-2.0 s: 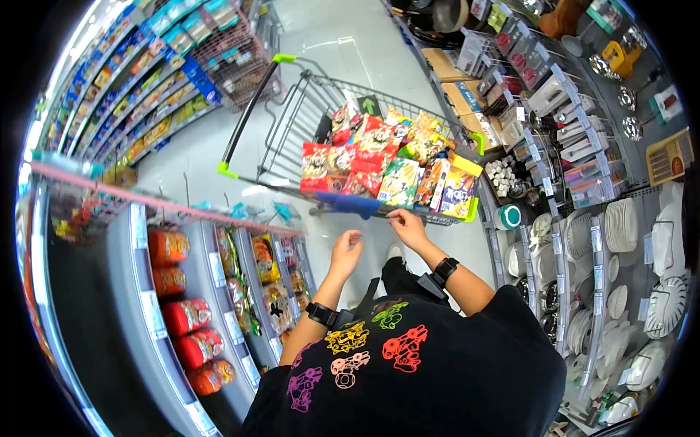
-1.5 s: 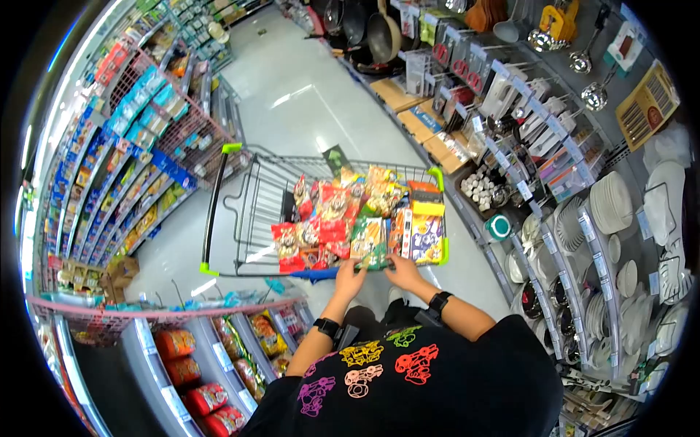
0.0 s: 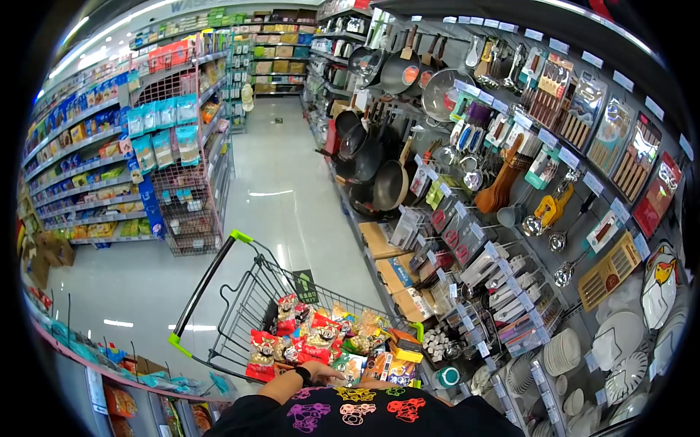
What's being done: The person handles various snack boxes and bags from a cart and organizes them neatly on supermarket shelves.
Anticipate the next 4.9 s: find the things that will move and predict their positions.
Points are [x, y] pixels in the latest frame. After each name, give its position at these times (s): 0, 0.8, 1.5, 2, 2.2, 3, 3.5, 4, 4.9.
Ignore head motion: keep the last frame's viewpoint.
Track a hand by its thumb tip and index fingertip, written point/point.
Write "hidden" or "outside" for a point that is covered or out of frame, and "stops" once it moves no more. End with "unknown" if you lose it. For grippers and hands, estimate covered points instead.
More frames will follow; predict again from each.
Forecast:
green and orange wafer roll box: [350, 368] [358, 369] [379, 401] outside hidden hidden hidden hidden hidden
left hand: [345, 377]/[333, 382] [354, 385]/[342, 375] [367, 422]/[355, 399] outside unknown
right hand: [351, 382]/[354, 385] [362, 391]/[374, 374] [386, 395]/[394, 374] outside outside unknown

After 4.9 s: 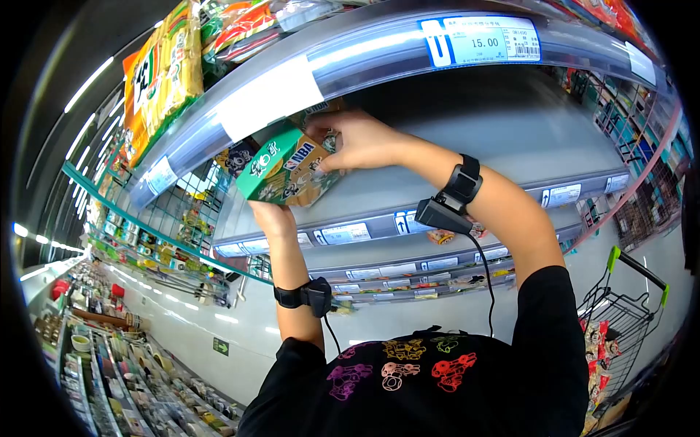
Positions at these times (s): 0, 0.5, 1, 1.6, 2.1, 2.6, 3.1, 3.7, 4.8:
green and orange wafer roll box: [287, 166] [311, 137] [316, 139] [317, 137] [318, 137] [319, 138] [318, 137] [278, 164] hidden
left hand: [242, 186]/[254, 166] [309, 163]/[283, 143] [317, 170]/[284, 144] [320, 169]/[287, 144] [324, 170]/[286, 141] [323, 170]/[286, 143] [327, 169]/[285, 142] [299, 224]/[256, 206] unknown
right hand: [324, 172]/[310, 143] [339, 149]/[341, 121] [346, 165]/[352, 133] [347, 163]/[344, 125] [349, 166]/[349, 122] [350, 164]/[349, 119] [350, 166]/[353, 129] [364, 187]/[364, 115] [536, 425]/[537, 420]

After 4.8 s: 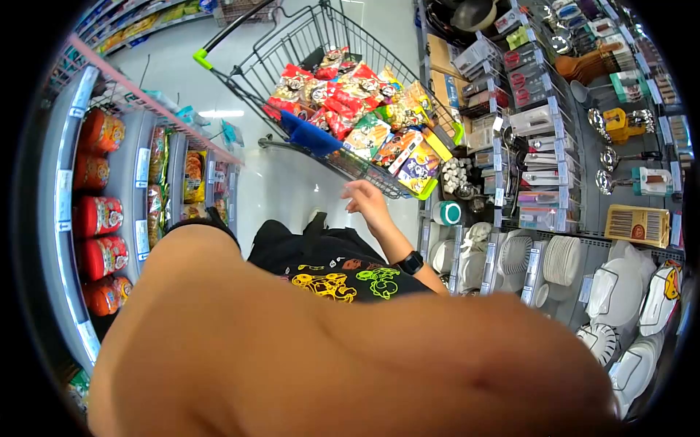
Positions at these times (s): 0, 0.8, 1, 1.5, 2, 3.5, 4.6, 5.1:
left hand: outside [163, 328]/[295, 313] [159, 324]/[276, 310] [191, 381]/[263, 373] outside outside/[546, 426] unknown
right hand: [350, 189]/[345, 186] [362, 170]/[356, 168] [359, 170]/[354, 168] [357, 178]/[352, 175] [362, 182]/[355, 181] [360, 190]/[354, 187] [357, 195]/[351, 193] [362, 196]/[357, 194]

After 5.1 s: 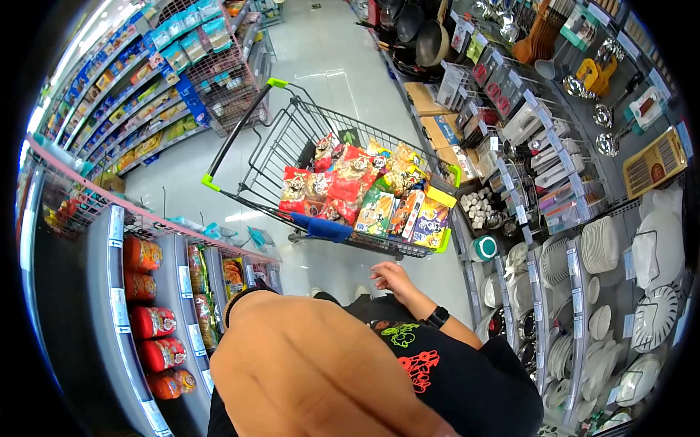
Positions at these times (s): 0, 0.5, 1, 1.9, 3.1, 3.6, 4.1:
green and orange wafer roll box: [375, 212] [375, 212] [376, 205] [380, 207] [249, 298] [251, 412] [255, 430]
left hand: outside [299, 221]/[332, 230] [364, 222]/[366, 224] [368, 217]/[364, 226] [266, 331]/[206, 323] [255, 429]/[204, 413] outside/[225, 430]
right hand: [377, 270]/[373, 269] [368, 254]/[366, 255] [374, 222]/[390, 211] [371, 220]/[379, 217] [295, 318]/[261, 264] [281, 418]/[221, 364] [258, 425]/[224, 382]

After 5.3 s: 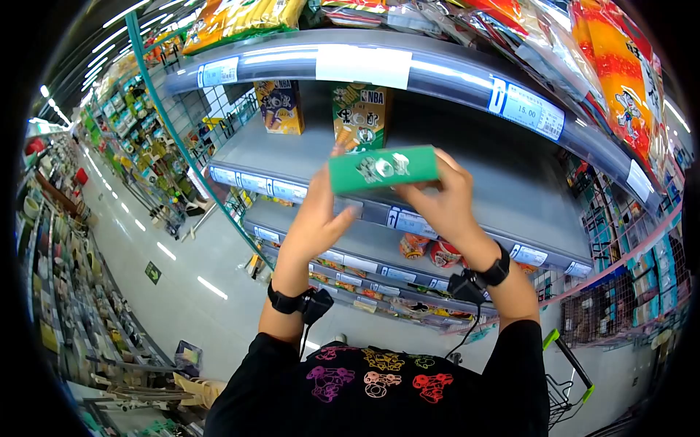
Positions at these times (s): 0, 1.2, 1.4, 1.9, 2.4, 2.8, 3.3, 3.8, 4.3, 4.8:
green and orange wafer roll box: [383, 173] [346, 135] [347, 135] [348, 137] [347, 138] [349, 139] [351, 137] [352, 131] stops
left hand: [360, 206]/[346, 158] [343, 167]/[332, 132] [341, 164]/[333, 134] [340, 161]/[335, 134] [339, 162]/[333, 135] [341, 161]/[333, 136] [344, 163]/[323, 131] [339, 155]/[320, 122] [323, 147]/[307, 119] [343, 209]/[336, 186]
right hand: [397, 189]/[405, 154] [370, 165]/[390, 163] [376, 166]/[393, 165] [375, 166]/[391, 157] [372, 166]/[389, 162] [371, 164]/[391, 158] [383, 172]/[398, 169] [478, 335]/[454, 304] [423, 366]/[411, 351] [469, 387]/[452, 402]

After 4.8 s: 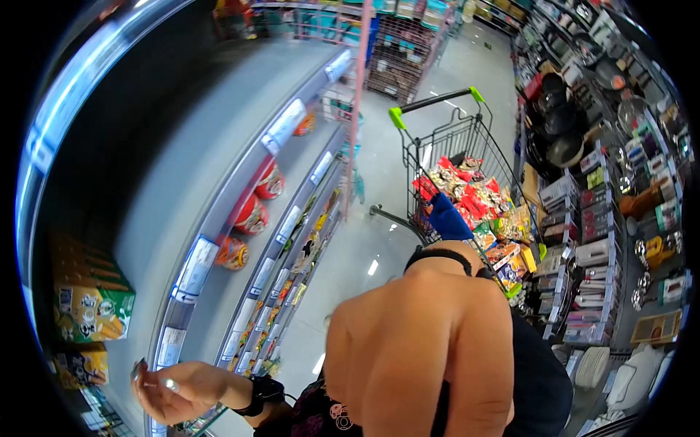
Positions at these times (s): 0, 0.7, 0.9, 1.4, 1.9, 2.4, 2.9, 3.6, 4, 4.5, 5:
red snack bag with cartoon face: [481, 200] [481, 200] [481, 200] [482, 203] [482, 205] [493, 203] [518, 224] [393, 226] [352, 275] [294, 322] [243, 309]
left hand: [164, 386]/[140, 387] [487, 228]/[490, 217] [495, 239]/[498, 229] [487, 203]/[480, 194] [483, 194]/[474, 196] [492, 180]/[489, 195] [532, 208]/[531, 195] [413, 255]/[383, 209] [342, 337]/[328, 294] [295, 369]/[309, 345] [256, 364]/[239, 348]
right hand: outside [490, 269]/[490, 258] [505, 269]/[505, 264] [497, 224]/[497, 219] [491, 199]/[486, 203] [527, 197]/[512, 195] [543, 224]/[543, 226] [427, 250]/[429, 242] [356, 293]/[319, 276] [289, 338]/[279, 340] [240, 328]/[223, 315]

